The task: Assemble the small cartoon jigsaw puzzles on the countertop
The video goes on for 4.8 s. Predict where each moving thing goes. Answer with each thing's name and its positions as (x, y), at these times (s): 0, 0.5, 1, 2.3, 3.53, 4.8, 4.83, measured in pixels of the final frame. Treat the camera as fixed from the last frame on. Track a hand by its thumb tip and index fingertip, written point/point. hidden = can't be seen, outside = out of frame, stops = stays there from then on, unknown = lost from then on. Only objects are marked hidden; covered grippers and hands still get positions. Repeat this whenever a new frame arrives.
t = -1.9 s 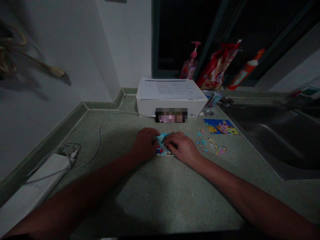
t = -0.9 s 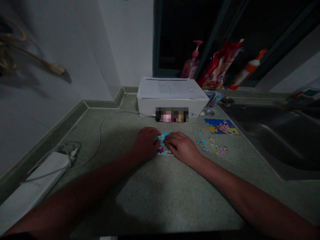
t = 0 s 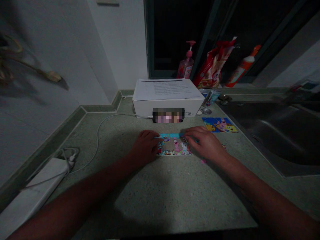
left hand: (157, 145)/(166, 144) (157, 146)/(166, 145) (149, 133)/(152, 134) stops
right hand: (187, 136)/(182, 136) (188, 136)/(183, 137) (201, 126)/(196, 127) (214, 129)/(207, 129) unknown

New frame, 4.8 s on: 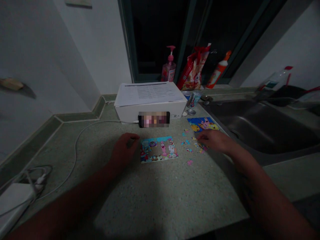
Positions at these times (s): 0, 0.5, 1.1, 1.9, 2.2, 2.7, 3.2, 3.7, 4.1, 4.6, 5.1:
right hand: (201, 141)/(198, 143) (198, 146)/(197, 147) (198, 145)/(199, 146) (196, 143)/(194, 144) (196, 144)/(194, 144) (194, 144)/(194, 145) (193, 160)/(190, 158) (193, 164)/(192, 164) stops

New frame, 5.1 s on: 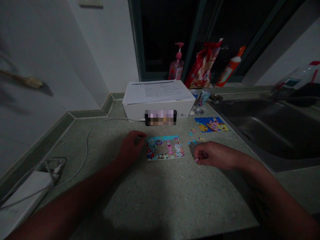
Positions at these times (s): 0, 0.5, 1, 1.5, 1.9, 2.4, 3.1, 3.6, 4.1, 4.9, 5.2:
pink jigsaw piece: (196, 160) (189, 150) (182, 145) (169, 159) (168, 161) (168, 161) (166, 158) (163, 152) (163, 153) (164, 156) (166, 156)
left hand: (142, 138)/(145, 138) (142, 139)/(145, 138) (151, 147)/(154, 148) (164, 163)/(168, 163) (165, 166)/(168, 167) (164, 165)/(167, 168) (161, 162)/(167, 164) (158, 156)/(162, 157) (158, 155)/(162, 156) (160, 156)/(162, 158) (159, 157)/(165, 157)
right hand: (199, 162)/(200, 163) (189, 153)/(191, 154) (180, 147)/(182, 148) (167, 159)/(171, 160) (167, 163)/(171, 163) (166, 163)/(172, 164) (166, 158)/(169, 158) (169, 153)/(166, 152) (168, 156)/(165, 156) (166, 159)/(167, 161) (170, 157)/(169, 158)

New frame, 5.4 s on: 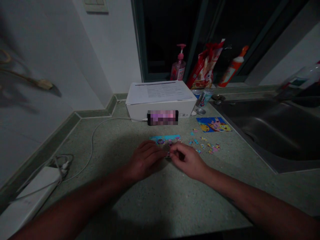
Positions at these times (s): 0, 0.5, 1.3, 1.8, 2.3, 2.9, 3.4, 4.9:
pink jigsaw piece: (168, 155) (168, 155) (166, 160) (168, 164) (168, 162) (168, 162) (165, 157) (166, 154)
left hand: (162, 156)/(167, 156) (162, 157)/(166, 157) (164, 164)/(166, 164) (167, 175)/(168, 174) (162, 168)/(167, 172) (163, 166)/(167, 168) (160, 161)/(165, 162) (159, 160)/(165, 159)

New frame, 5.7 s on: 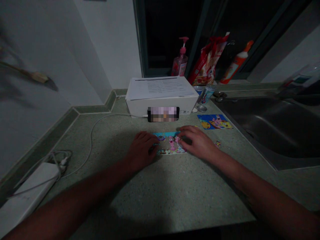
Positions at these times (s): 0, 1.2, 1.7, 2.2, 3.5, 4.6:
right hand: (180, 140)/(177, 138) (179, 141)/(174, 140) (185, 135)/(178, 134) (201, 126)/(197, 124) (215, 130)/(208, 132) (218, 147)/(217, 148)

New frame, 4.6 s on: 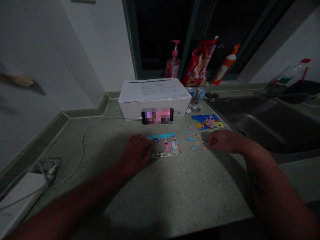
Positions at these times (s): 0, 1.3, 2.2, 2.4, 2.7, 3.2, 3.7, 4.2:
pink and white patterned jigsaw piece: (209, 144) (198, 141) (164, 156) (163, 157) (164, 155) (164, 156) (176, 146) (174, 146)
left hand: (149, 147)/(152, 148) (151, 148)/(154, 149) (156, 162)/(164, 164) (157, 163)/(164, 164) (156, 161)/(162, 162) (158, 162)/(162, 162) (156, 158)/(161, 158) (157, 159)/(162, 159)
right hand: (211, 147)/(211, 148) (196, 145)/(197, 143) (161, 161)/(166, 159) unknown

